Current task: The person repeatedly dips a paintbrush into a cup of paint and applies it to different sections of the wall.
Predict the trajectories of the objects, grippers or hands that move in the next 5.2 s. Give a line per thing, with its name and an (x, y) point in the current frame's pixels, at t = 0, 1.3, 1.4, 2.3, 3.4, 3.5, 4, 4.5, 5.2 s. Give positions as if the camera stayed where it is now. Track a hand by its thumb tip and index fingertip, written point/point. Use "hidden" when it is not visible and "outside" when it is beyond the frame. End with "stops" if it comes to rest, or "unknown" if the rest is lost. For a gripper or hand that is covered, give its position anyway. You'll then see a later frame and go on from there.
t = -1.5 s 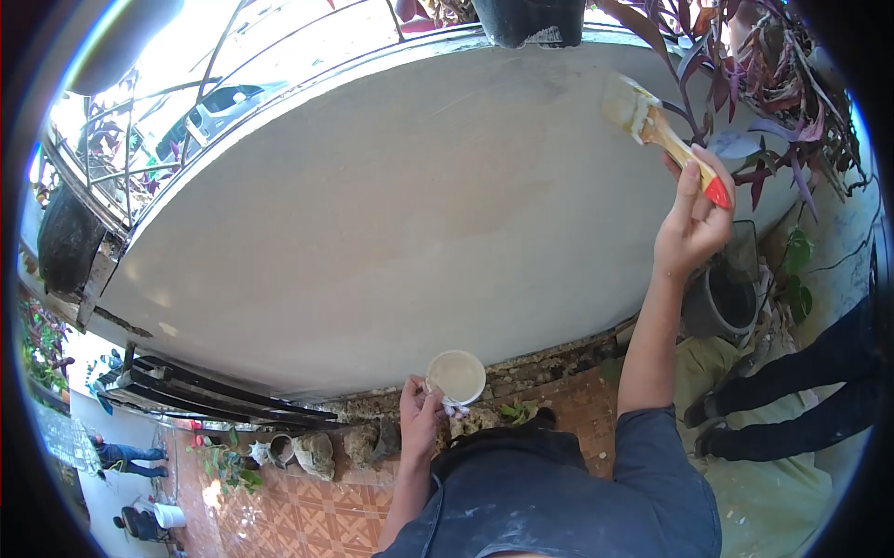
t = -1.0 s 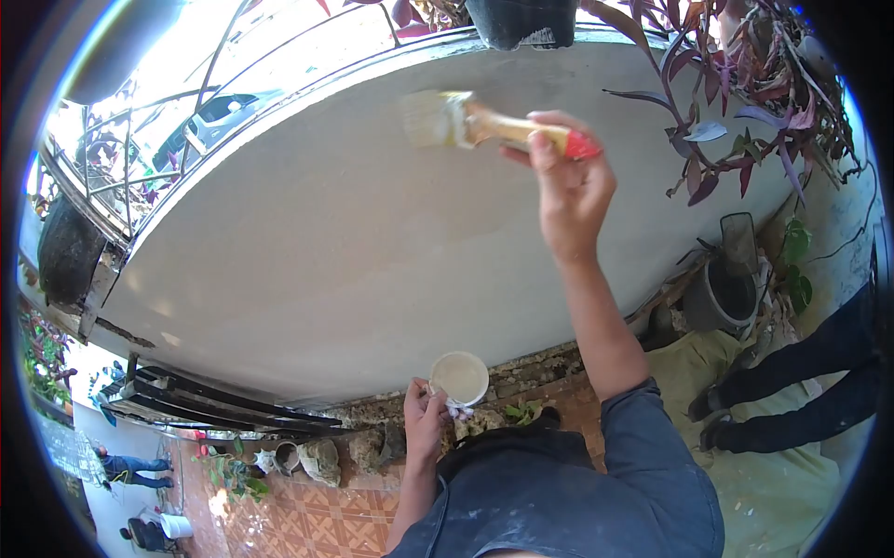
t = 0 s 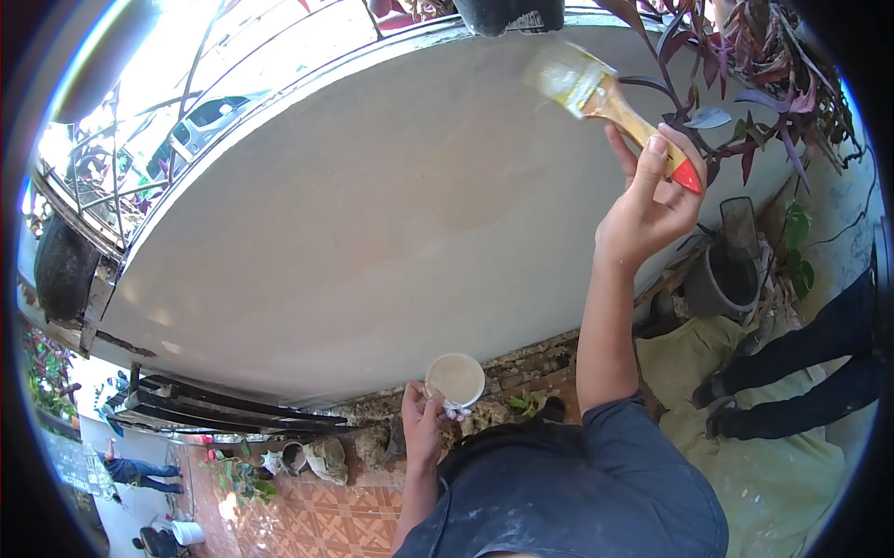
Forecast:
wooden paintbrush with red-tipped handle: (609, 103) (608, 99) (632, 106) (562, 128) (379, 253) (406, 227) (603, 188) (488, 316) (497, 368)
small white cup of paint: (454, 381) (457, 385) (457, 385) (468, 383) (441, 396) (438, 397) (476, 369) (455, 373) (467, 384)
left hand: (437, 392)/(431, 391) (440, 396)/(433, 396) (441, 397)/(434, 397) (451, 393)/(445, 390) (425, 408)/(418, 406) (423, 409)/(415, 408) (459, 383)/(452, 379) (438, 385)/(432, 382) (455, 395)/(450, 395)
right hand: (660, 139)/(664, 127) (657, 129)/(660, 125) (675, 145)/(675, 140) (566, 154)/(575, 141) (409, 273)/(409, 259) (434, 260)/(437, 243) (616, 220)/(624, 208) (521, 320)/(523, 308) (518, 359)/(514, 351)

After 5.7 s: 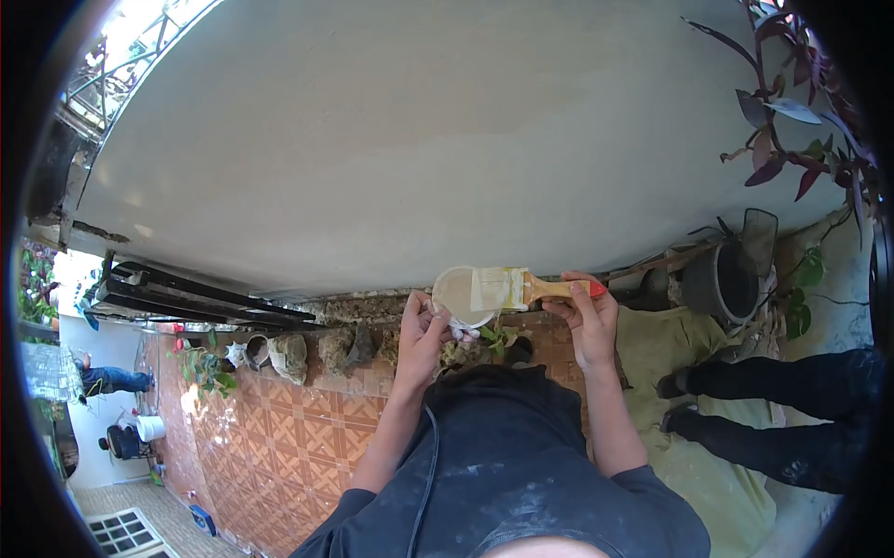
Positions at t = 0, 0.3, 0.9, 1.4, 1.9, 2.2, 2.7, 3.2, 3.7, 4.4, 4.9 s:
wooden paintbrush with red-tipped handle: (535, 289) (553, 291) (658, 169) (645, 124) (614, 147) (613, 158) (616, 163) (613, 168) (659, 148) (637, 100) (609, 134)
small white cup of paint: (464, 297) (480, 296) (476, 295) (452, 297) (441, 293) (444, 292) (449, 292) (457, 292) (455, 293) (468, 296) (458, 297)
left hand: (445, 307)/(437, 308) (463, 307)/(454, 304) (457, 306)/(451, 301) (432, 307)/(427, 301) (422, 303)/(415, 300) (423, 302)/(418, 298) (427, 302)/(422, 298) (437, 303)/(429, 297) (434, 303)/(428, 297) (447, 304)/(441, 299) (439, 307)/(431, 303)
right hand: (580, 282)/(568, 274) (595, 287)/(577, 283) (703, 210)/(688, 189) (700, 177)/(687, 150) (645, 188)/(643, 167) (639, 198)/(638, 179) (641, 193)/(639, 176) (632, 206)/(633, 189) (667, 192)/(674, 178) (654, 144)/(662, 126) (623, 174)/(631, 156)

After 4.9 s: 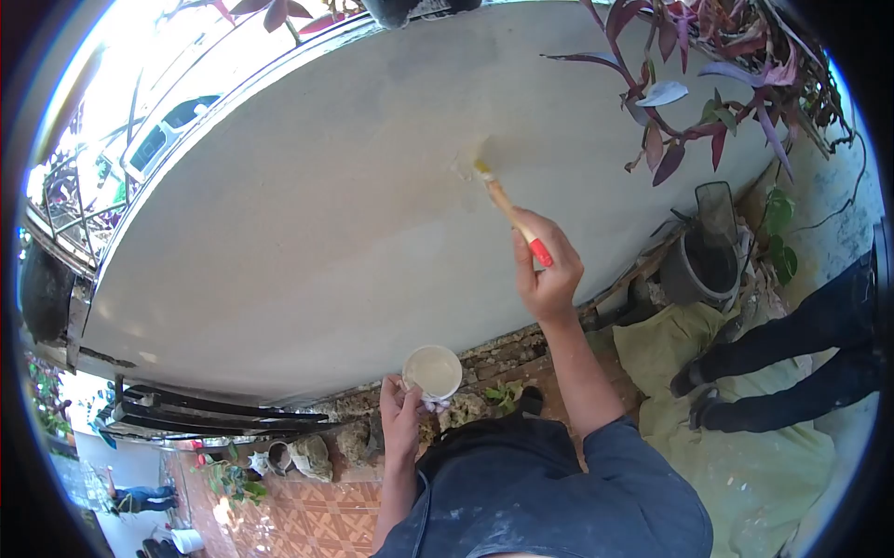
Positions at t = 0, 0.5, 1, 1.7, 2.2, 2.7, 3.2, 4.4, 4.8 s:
wooden paintbrush with red-tipped handle: (503, 199) (560, 174) (579, 139) (577, 131) (599, 93) (587, 109) (609, 153) (470, 241) (549, 226)
right hand: (527, 230)/(528, 211) (574, 197)/(577, 182) (596, 166)/(596, 150) (590, 162)/(594, 144) (599, 124)/(608, 103) (614, 144)/(618, 124) (611, 174)/(613, 159) (482, 266)/(483, 247) (554, 252)/(558, 237)

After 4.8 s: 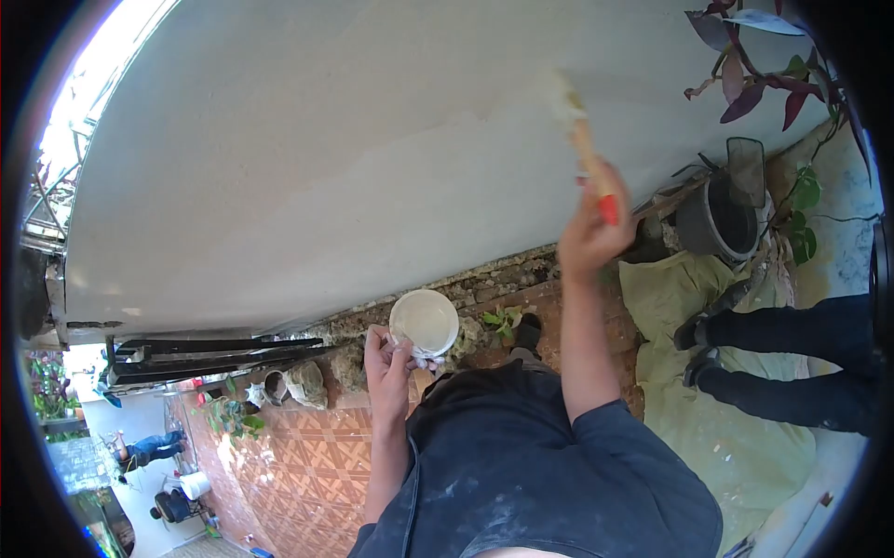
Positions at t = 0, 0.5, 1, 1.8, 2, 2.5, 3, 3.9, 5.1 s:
wooden paintbrush with red-tipped handle: (584, 145) (629, 151) (573, 117) (638, 101) (426, 141) (398, 131) (378, 147) (453, 108) (402, 114)
small white cup of paint: (423, 324) (412, 332) (426, 326) (421, 334) (429, 329) (436, 339) (449, 338) (415, 333) (402, 328)
left hand: (406, 340)/(399, 334) (395, 348)/(388, 344) (407, 340)/(400, 336) (404, 347)/(396, 345) (411, 340)/(403, 337) (417, 354)/(409, 348) (428, 349)/(421, 346) (397, 342)/(391, 341) (383, 338)/(376, 335)
right hand: (588, 178)/(595, 160) (629, 178)/(629, 160) (599, 146)/(596, 128) (650, 128)/(648, 113) (455, 165)/(449, 143) (431, 152)/(430, 129) (398, 170)/(400, 138) (469, 142)/(472, 117) (454, 158)/(456, 121)

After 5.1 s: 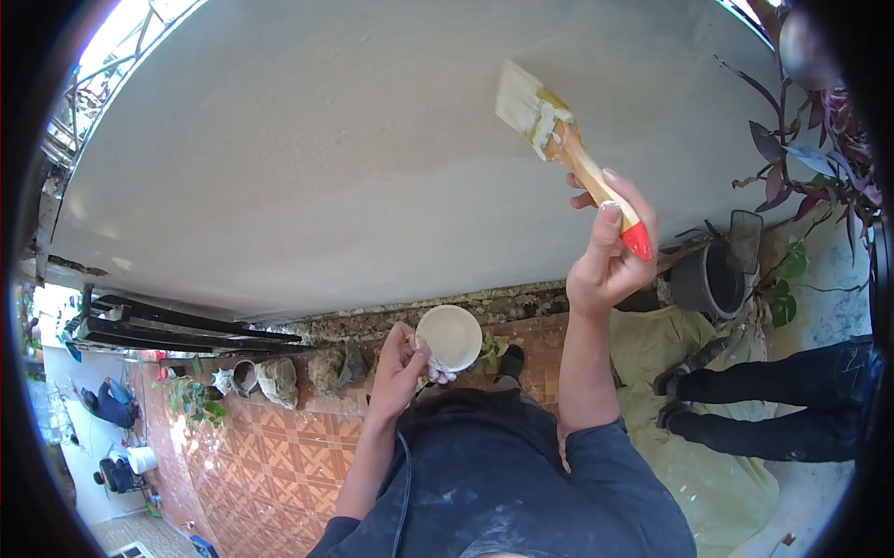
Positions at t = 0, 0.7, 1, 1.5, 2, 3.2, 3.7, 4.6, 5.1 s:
wooden paintbrush with red-tipped handle: (570, 148) (568, 154) (556, 68) (762, 144) (245, 191) (736, 90) (751, 84) (655, 165) (622, 190)
small white cup of paint: (448, 339) (464, 337) (482, 339) (472, 355) (398, 379) (528, 324) (534, 334) stops
left hand: (427, 346)/(419, 342) (445, 345)/(437, 343) (466, 351)/(457, 352) (451, 364)/(441, 362) (377, 382)/(371, 379) (510, 334)/(501, 330) (518, 344)/(509, 339) stops
right hand: (610, 201)/(610, 171) (607, 174)/(602, 160) (629, 105)/(612, 73) (769, 175)/(768, 160) (276, 219)/(267, 199) (766, 135)/(761, 116) (779, 125)/(775, 107) (681, 183)/(683, 168) (630, 214)/(637, 200)

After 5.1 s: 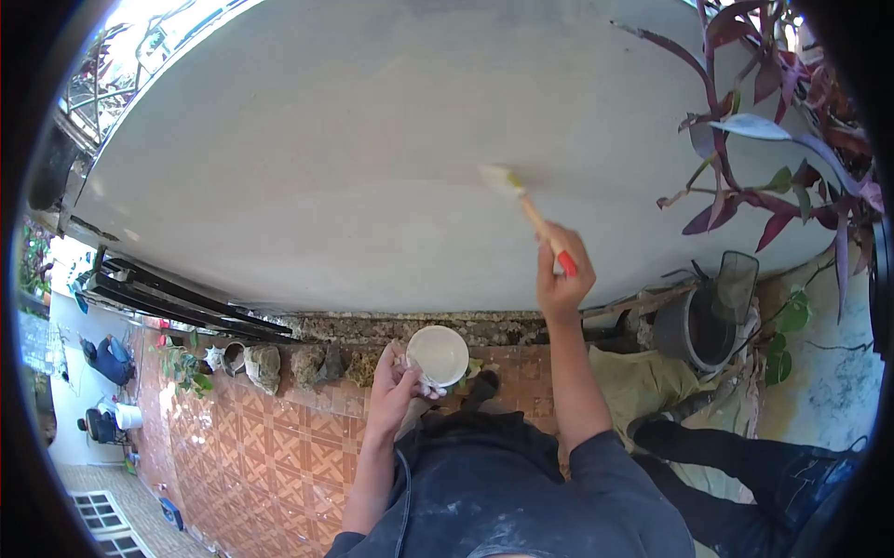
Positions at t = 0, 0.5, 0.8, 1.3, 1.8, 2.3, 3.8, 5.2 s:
wooden paintbrush with red-tipped handle: (532, 213) (534, 313) (462, 366) (485, 349) (570, 283) (698, 85) (528, 58) (536, 78)
small white cup of paint: (436, 357) (422, 346) (431, 349) (443, 359) (434, 344) (439, 361) (395, 365) (424, 350)
left hand: (416, 363)/(411, 358) (403, 354)/(396, 354) (415, 359)/(408, 358) (428, 366)/(421, 365) (415, 354)/(410, 352) (420, 369)/(412, 366) (376, 371)/(370, 366) (404, 355)/(399, 348)
right hand: (542, 240)/(549, 225) (579, 319)/(575, 307) (470, 372)/(476, 360) (507, 344)/(507, 337) (619, 310)/(610, 286) (726, 155)/(738, 127) (547, 93)/(556, 71) (520, 116)/(536, 95)

